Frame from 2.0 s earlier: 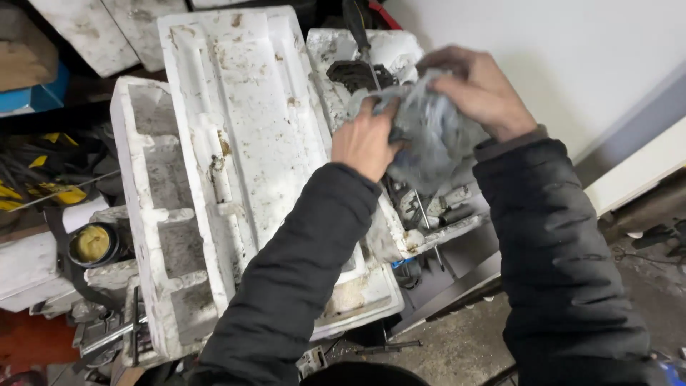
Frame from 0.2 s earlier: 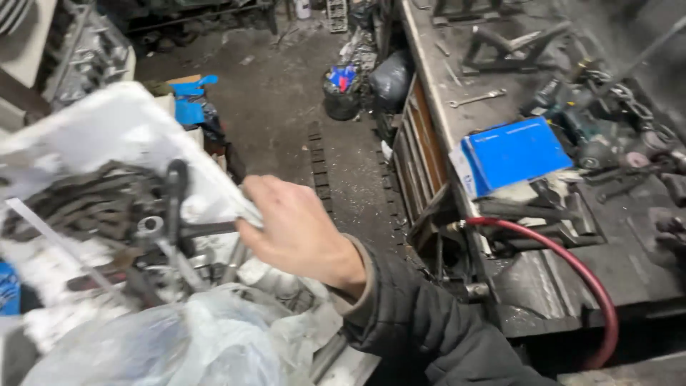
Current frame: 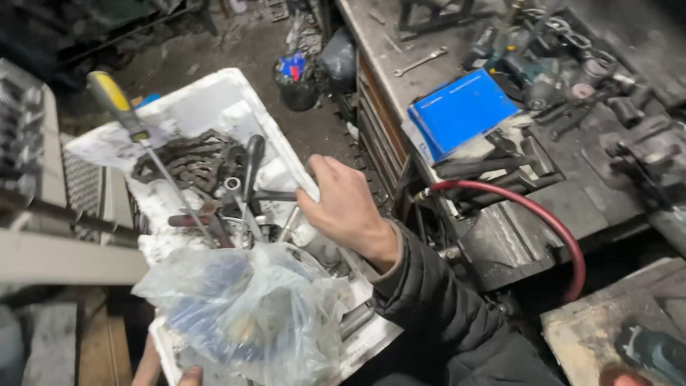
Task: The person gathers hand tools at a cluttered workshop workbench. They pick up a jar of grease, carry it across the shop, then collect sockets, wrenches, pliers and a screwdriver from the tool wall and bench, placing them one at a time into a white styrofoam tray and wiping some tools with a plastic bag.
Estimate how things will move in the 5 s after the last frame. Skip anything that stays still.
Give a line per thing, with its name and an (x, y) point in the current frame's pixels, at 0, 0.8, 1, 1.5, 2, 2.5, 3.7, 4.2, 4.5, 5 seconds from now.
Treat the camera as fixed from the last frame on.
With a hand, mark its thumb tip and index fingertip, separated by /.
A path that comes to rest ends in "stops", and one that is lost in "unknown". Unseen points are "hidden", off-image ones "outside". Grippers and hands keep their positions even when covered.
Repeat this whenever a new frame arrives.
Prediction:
white styrofoam tray: (241, 231) outside outside outside stops
translucent plastic bag with contents: (252, 311) (252, 311) (252, 311) outside outside outside stops
silver combination wrench: (420, 61) (420, 61) (420, 61) (420, 61) (420, 61) (420, 61) (420, 61) (420, 61) (420, 61) (407, 104)
left hand: (202, 381)/(174, 335) outside outside outside outside outside (442, 14)/(452, 20) (427, 14)/(433, 26) (379, 51)/(384, 54) (369, 28)/(378, 30)
right hand: (297, 194)/(312, 180) outside outside outside outside outside outside outside (405, 53)/(410, 67) (388, 100)/(391, 116)

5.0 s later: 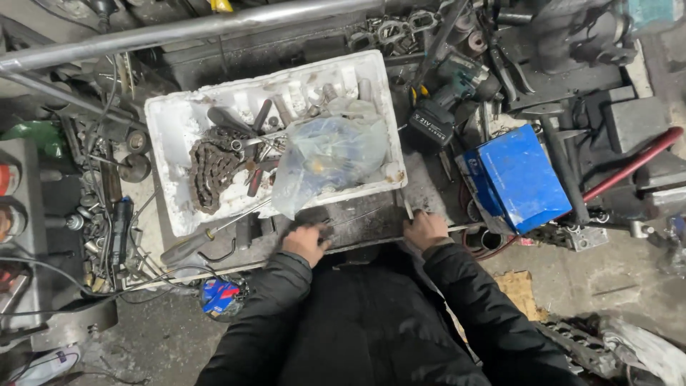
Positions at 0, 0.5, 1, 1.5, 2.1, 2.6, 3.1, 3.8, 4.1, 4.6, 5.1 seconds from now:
silver combination wrench: (407, 206) (418, 220) (353, 219) (162, 119) outside outside outside outside outside outside outside
left hand: (330, 242)/(324, 227) (410, 239)/(413, 235) (339, 263)/(354, 244) (130, 161)/(127, 145) (33, 5)/outside outside outside outside outside outside outside
right hand: (404, 228)/(422, 228) (420, 259)/(415, 258) (377, 196)/(368, 198) (149, 112)/(150, 90) outside outside outside outside outside outside outside

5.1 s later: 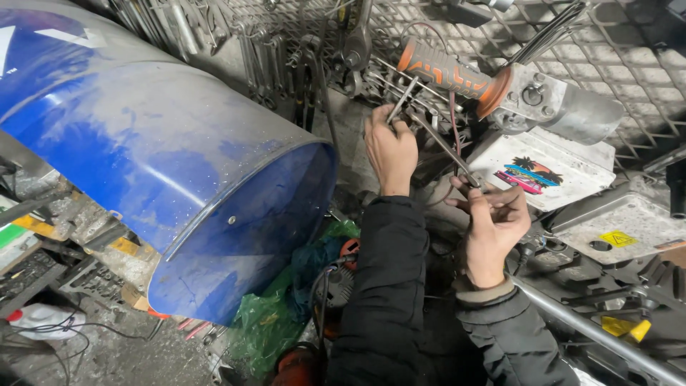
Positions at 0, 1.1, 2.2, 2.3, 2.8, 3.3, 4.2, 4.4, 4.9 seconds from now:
silver combination wrench: (445, 147) (417, 102) hidden hidden hidden hidden hidden hidden hidden
left hand: (397, 119)/(392, 108) (408, 106)/(401, 83) (427, 125)/(398, 94) (435, 144)/(404, 115) outside outside outside outside outside
right hand: (473, 188)/(484, 200) (431, 116)/(438, 123) (454, 225)/(468, 198) (468, 245)/(480, 215) outside outside outside outside outside

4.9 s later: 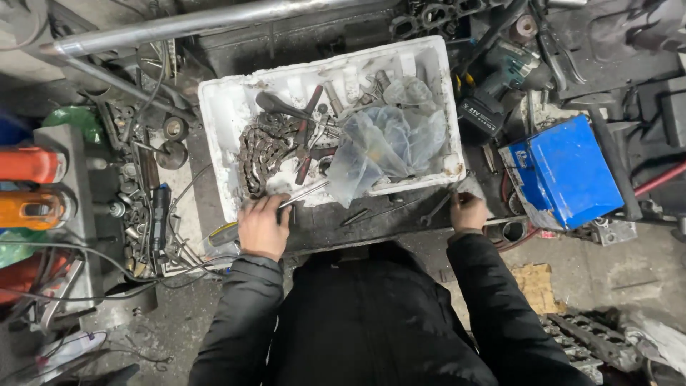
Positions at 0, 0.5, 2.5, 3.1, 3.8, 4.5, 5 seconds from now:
translucent plastic bag with contents: (386, 145) (386, 145) (386, 145) (398, 151) (384, 132) stops
long yellow and black screwdriver: (281, 205) (272, 216) hidden (166, 294) (307, 125) (374, 142) outside
left hand: (289, 208)/(286, 197) (285, 217)/(284, 207) (335, 197)/(333, 187) (325, 201)/(321, 191) (287, 178)/(305, 170) (163, 114)/(169, 108) (593, 157)/(603, 125)
right hand: (454, 189)/(459, 195) (362, 221)/(361, 210) (553, 83)/(542, 79) (416, 164)/(414, 137) (332, 235)/(324, 200) (495, 188)/(499, 147) outside

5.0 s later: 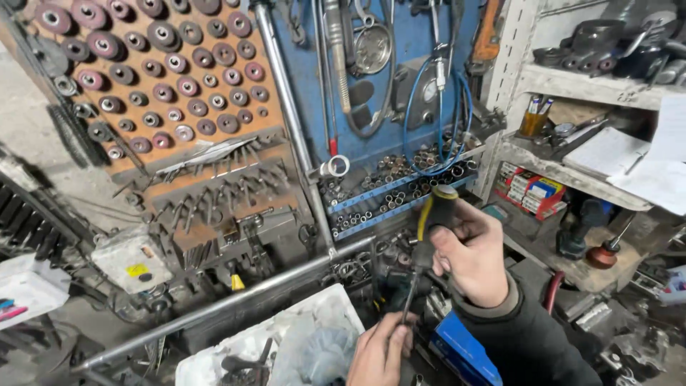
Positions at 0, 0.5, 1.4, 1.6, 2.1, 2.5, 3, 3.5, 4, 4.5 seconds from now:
long yellow and black screwdriver: (418, 273) (407, 127) outside outside outside outside hidden hidden hidden hidden
left hand: (403, 327)/(404, 309) (413, 199)/(409, 186) (313, 49)/outside (320, 53)/outside (328, 52)/(287, 6) (318, 59)/(294, 47) (399, 137)/(367, 96) outside outside outside
right hand: (438, 230)/(428, 210) (405, 248)/(396, 259) (355, 64)/(342, 69) (339, 60)/(328, 68) (324, 48)/(319, 55) (321, 82)/(319, 84) (370, 136)/(367, 130) outside outside/(285, 378) outside

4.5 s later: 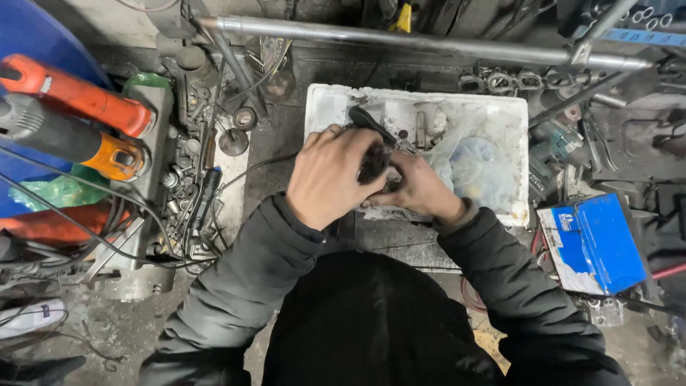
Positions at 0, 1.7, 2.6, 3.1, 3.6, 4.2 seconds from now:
black-handled ratchet: (372, 124) outside hidden hidden hidden hidden
red-handled pliers: hidden hidden (369, 162) (360, 190) (353, 184) (362, 179)
dark metal wrench handle with extension: hidden hidden (413, 120) (407, 184) (462, 205) (434, 217)
left hand: (379, 174)/(363, 149) (391, 36)/(380, 9) (371, 170)/(357, 144) (385, 185)/(393, 165) (366, 175)/(355, 175) (400, 217)/(397, 216)
right hand: (372, 201)/(372, 160) outside (386, 154)/(382, 150) (417, 175)/(406, 192) (501, 180)/(461, 185) (467, 217)/(464, 205)

